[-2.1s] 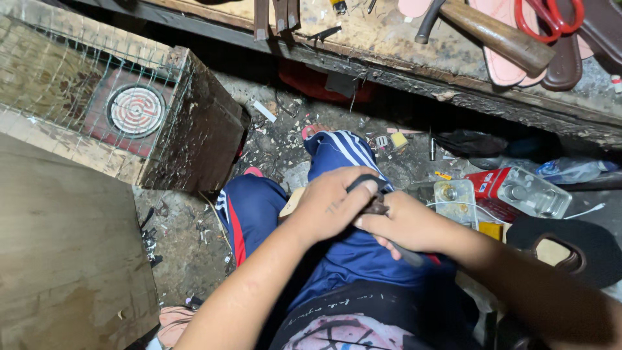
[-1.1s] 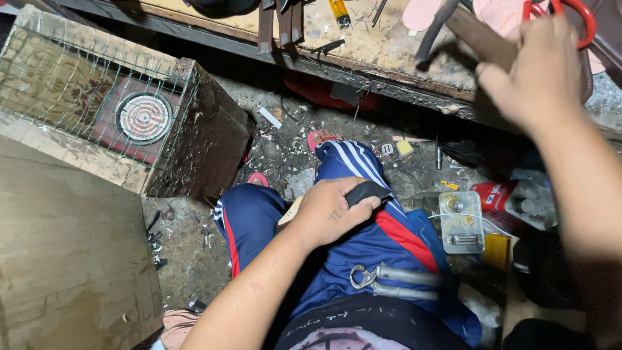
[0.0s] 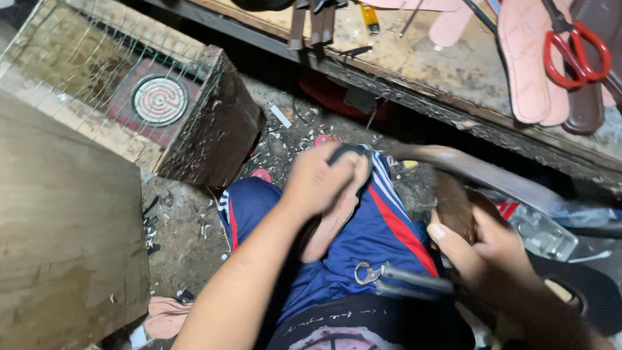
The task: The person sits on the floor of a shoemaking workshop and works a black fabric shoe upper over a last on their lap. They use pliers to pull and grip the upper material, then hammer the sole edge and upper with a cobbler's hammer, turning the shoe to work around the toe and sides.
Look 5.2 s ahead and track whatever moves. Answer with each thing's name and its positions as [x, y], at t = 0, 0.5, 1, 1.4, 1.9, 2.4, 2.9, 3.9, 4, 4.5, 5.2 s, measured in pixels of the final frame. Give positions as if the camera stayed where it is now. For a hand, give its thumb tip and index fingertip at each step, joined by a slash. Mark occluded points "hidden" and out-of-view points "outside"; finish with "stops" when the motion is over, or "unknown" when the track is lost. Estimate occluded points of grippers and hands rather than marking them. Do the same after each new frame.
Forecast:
black shoe upper on a last: [335, 202] [316, 211] [315, 214] [315, 215] [313, 218] [247, 207] [193, 235] [205, 260] [206, 251] [242, 247] [224, 223]
metal pliers with grey handles: [400, 281] [400, 281] [400, 281] [400, 281] [400, 281] [400, 281] [393, 273] [283, 282] [277, 267] [298, 252] [286, 220]
cobbler's hammer with wooden handle: [455, 202] [372, 158] [360, 130] [303, 182] [334, 165] [457, 80] [437, 100] stops
left hand: [352, 166]/[353, 166] [291, 136]/[331, 152] [284, 137]/[325, 158] [280, 133]/[329, 151] [280, 138]/[324, 149] [253, 197]/[245, 166] [192, 217]/[170, 193] [216, 260]/[211, 233] [217, 249]/[212, 223] [251, 252]/[231, 215] [238, 229]/[225, 192]
right hand: [433, 227]/[432, 209] [392, 195]/[396, 186] [346, 165]/[365, 168] [327, 192]/[328, 160] [364, 195]/[384, 177] [466, 103]/[492, 77] [388, 301]/[385, 252] [267, 290]/[256, 281] [258, 274]/[252, 265] [290, 272]/[279, 219] [271, 222]/[270, 205]

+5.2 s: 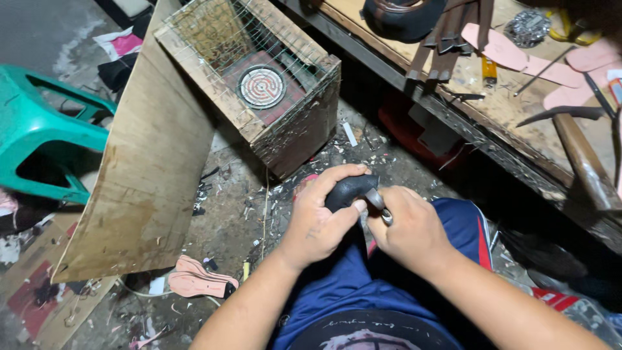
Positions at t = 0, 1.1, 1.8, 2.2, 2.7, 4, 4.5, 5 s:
black shoe upper on a last: [350, 196] [334, 216] [322, 198] [325, 212] [337, 216] [325, 209] [321, 219] [327, 212]
metal pliers with grey handles: [386, 216] [368, 244] [346, 224] [360, 254] [372, 245] [350, 237] [352, 260] [355, 242]
left hand: [360, 206]/[361, 172] [325, 220]/[332, 192] [317, 193]/[325, 173] [323, 216]/[332, 196] [339, 226]/[345, 202] [326, 211]/[330, 190] [315, 216]/[322, 201] [327, 215]/[328, 198]
right hand: [370, 214]/[378, 199] [357, 259]/[352, 227] [342, 232]/[351, 208] [348, 269]/[358, 243] [365, 254]/[370, 232] [340, 244]/[351, 225] [341, 276]/[323, 251] [338, 246]/[339, 234]

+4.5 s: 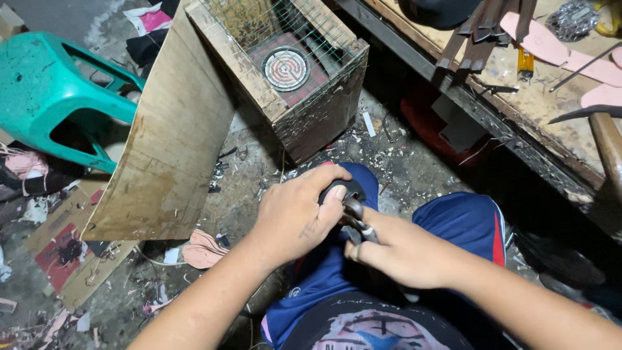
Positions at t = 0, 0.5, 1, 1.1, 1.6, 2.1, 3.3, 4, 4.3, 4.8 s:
black shoe upper on a last: [344, 194] [351, 188] [376, 181] [382, 187] [395, 201] [393, 207] [379, 203] stops
metal pliers with grey handles: [369, 239] [373, 223] [390, 213] [389, 219] [387, 248] [388, 235] [368, 233] [372, 229] [369, 236] [381, 257]
left hand: [339, 191]/[345, 178] [351, 191]/[352, 175] [367, 178]/[372, 165] [376, 180]/[380, 170] [376, 197]/[385, 185] [376, 209]/[383, 192] [363, 200]/[365, 191] [364, 205]/[364, 194] [364, 200]/[361, 190] [362, 206]/[360, 196]
right hand: [358, 252]/[340, 228] [357, 224]/[358, 214] [379, 219]/[389, 207] [383, 224]/[395, 216] [377, 247]/[367, 235] [381, 237]/[386, 226] [367, 246]/[371, 231] [366, 233]/[368, 226] [356, 239]/[366, 234] [365, 241]/[358, 236]

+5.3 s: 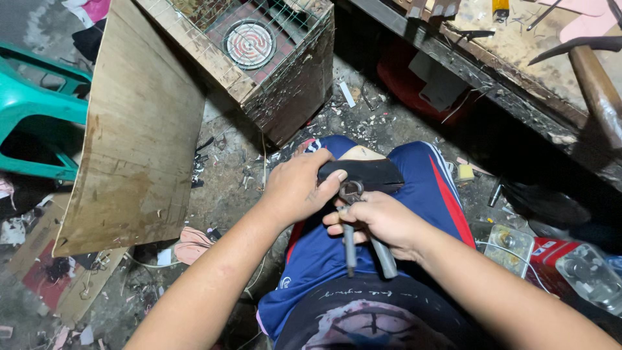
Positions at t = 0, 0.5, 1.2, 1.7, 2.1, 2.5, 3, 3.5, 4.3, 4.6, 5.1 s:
black shoe upper on a last: [358, 171] [359, 172] [355, 171] [381, 182] [384, 181] [385, 182] [386, 185] [386, 187] [383, 188] [374, 172] [355, 159]
metal pliers with grey handles: [362, 226] [362, 224] [434, 251] stops
cobbler's hammer with wooden handle: [597, 87] [597, 87] [597, 87] [604, 75] [485, 162] [558, 136] [457, 141] [534, 109] [449, 173] [538, 166] [505, 167]
left hand: [342, 177]/[330, 167] [343, 181]/[329, 170] [349, 184]/[325, 166] [395, 129]/[400, 125] [399, 99]/[411, 127] [399, 104]/[409, 128] [401, 100]/[412, 127] [396, 96]/[413, 127] [402, 105]/[411, 127] [374, 141]/[385, 130] [368, 170]/[373, 141]
right hand: [347, 214]/[334, 208] [344, 214]/[343, 217] [426, 261]/[422, 223] [586, 110]/outside [473, 194]/[468, 202] [515, 159]/[498, 164] [450, 177]/[459, 177] [493, 129]/[501, 145] [438, 205]/[456, 214] [508, 189]/[514, 169] [471, 194]/[471, 155]

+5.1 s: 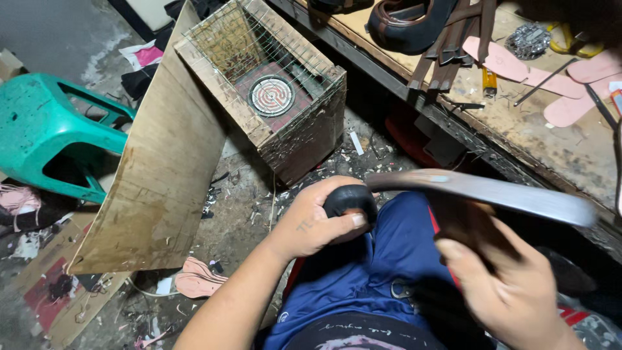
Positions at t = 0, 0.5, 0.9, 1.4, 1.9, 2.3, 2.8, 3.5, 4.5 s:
black shoe upper on a last: [350, 209] [339, 212] [318, 215] [358, 204] [397, 217] [398, 216] [400, 214] [423, 214] [376, 229]
cobbler's hammer with wooden handle: [468, 229] [408, 221] [408, 220] [441, 233] [509, 241] [530, 231] [559, 196] [586, 174] [586, 174]
left hand: [360, 220]/[367, 195] [354, 226]/[360, 196] [322, 227]/[326, 202] [370, 222]/[359, 182] [428, 237]/[432, 205] [429, 234]/[433, 203] [431, 232]/[424, 212] [432, 214]/[441, 184] [368, 229]/[377, 208]
right hand: [449, 249]/[449, 215] [423, 260]/[412, 213] [402, 249]/[411, 215] [437, 251]/[446, 218] [502, 269]/[516, 238] [522, 261]/[529, 226] [549, 220]/[568, 185] [534, 194]/[548, 184] [431, 302]/[434, 272]

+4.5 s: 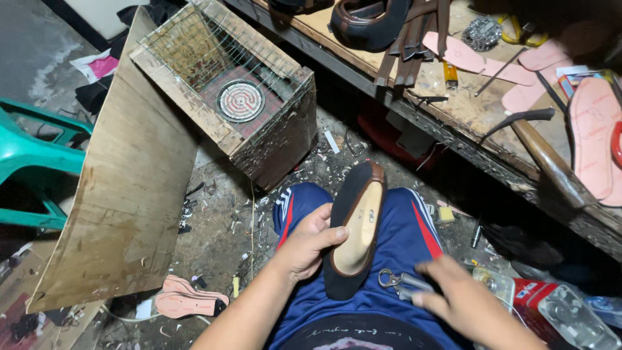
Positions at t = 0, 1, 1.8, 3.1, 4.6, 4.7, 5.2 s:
black shoe upper on a last: [355, 229] [335, 257] [344, 256] [356, 260] [349, 250] [328, 227] [322, 224]
metal pliers with grey handles: [416, 287] [407, 307] [407, 307] [407, 307] [407, 307] [407, 307] [457, 302]
left hand: [347, 231]/[354, 208] [336, 255]/[320, 192] [359, 272]/[344, 195] [367, 281]/[363, 209] [361, 268]/[343, 194] [339, 256]/[317, 182] [336, 248]/[305, 177]
right hand: [415, 296]/[415, 265] [365, 224]/[341, 215] [369, 238]/[360, 226] [383, 245]/[381, 236] [399, 257]/[397, 239] [410, 266]/[418, 233] [433, 315]/[433, 283]

